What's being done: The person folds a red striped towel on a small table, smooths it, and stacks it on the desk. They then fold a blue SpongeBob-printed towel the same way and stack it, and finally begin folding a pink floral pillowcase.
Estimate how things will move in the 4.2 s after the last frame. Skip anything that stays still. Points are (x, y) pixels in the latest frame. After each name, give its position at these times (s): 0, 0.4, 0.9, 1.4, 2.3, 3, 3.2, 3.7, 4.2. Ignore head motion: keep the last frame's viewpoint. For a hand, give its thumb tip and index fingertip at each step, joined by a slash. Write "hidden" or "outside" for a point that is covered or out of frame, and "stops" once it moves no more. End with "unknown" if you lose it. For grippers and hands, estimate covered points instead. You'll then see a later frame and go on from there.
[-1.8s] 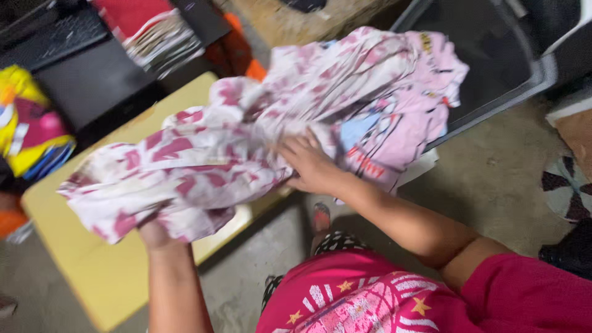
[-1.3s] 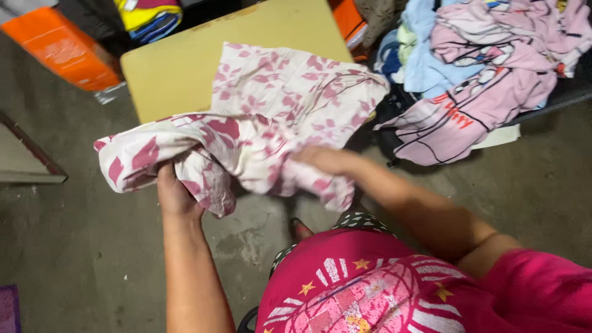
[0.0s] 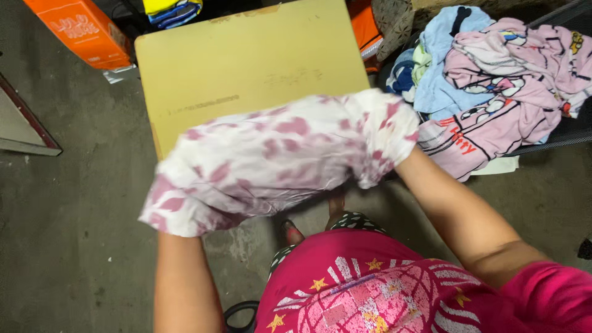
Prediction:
pink floral pillowcase: (278, 157) (239, 180) (276, 184) (287, 178) (260, 198) (249, 181) (217, 177) (268, 169) (179, 153)
left hand: (199, 163)/(210, 154) (189, 179)/(190, 170) (244, 200)/(241, 183) (286, 183)/(279, 170) (184, 175)/(183, 161) (185, 143)/(180, 124) (90, 131)/(74, 114) (257, 155)/(265, 144) (57, 111)/(105, 108)
right hand: (358, 105)/(337, 109) (357, 113)/(332, 116) (327, 121)/(294, 124) (286, 157)/(275, 157) (319, 130)/(308, 130) (305, 152)/(295, 139) (329, 148)/(321, 137) (264, 143)/(260, 104) (325, 180)/(327, 176)

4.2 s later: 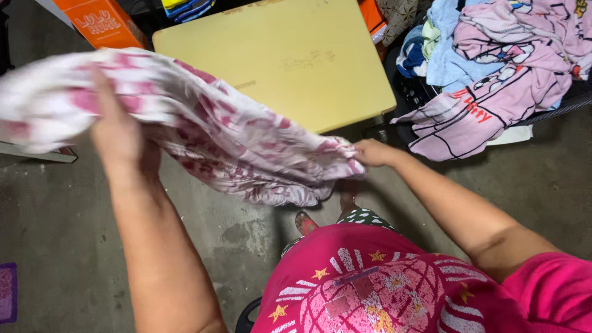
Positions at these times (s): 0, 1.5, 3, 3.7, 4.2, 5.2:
pink floral pillowcase: (208, 130) (292, 123) (350, 199) (316, 228) (309, 224) (353, 243)
left hand: (105, 78)/(145, 80) (262, 117)/(276, 106) (196, 225)/(201, 216) (211, 226)/(215, 213) (211, 217)/(215, 203) (346, 218)/(332, 183)
right hand: (344, 158)/(345, 156) (325, 103)/(294, 105) (494, 160)/(463, 141) (425, 151)/(421, 145) (420, 155)/(424, 146) (371, 193)/(372, 195)

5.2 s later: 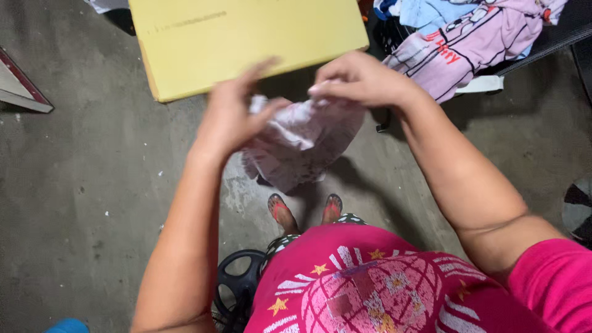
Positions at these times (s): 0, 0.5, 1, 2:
pink floral pillowcase: (298, 139) (303, 138) (292, 133) (248, 126)
left hand: (286, 103)/(270, 61) (317, 87)/(307, 90) (308, 31)/(305, 45) (92, 60)/(102, 68)
right hand: (318, 92)/(322, 99) (317, 71)/(316, 75) (310, 85)/(306, 76) (361, 118)/(365, 107)

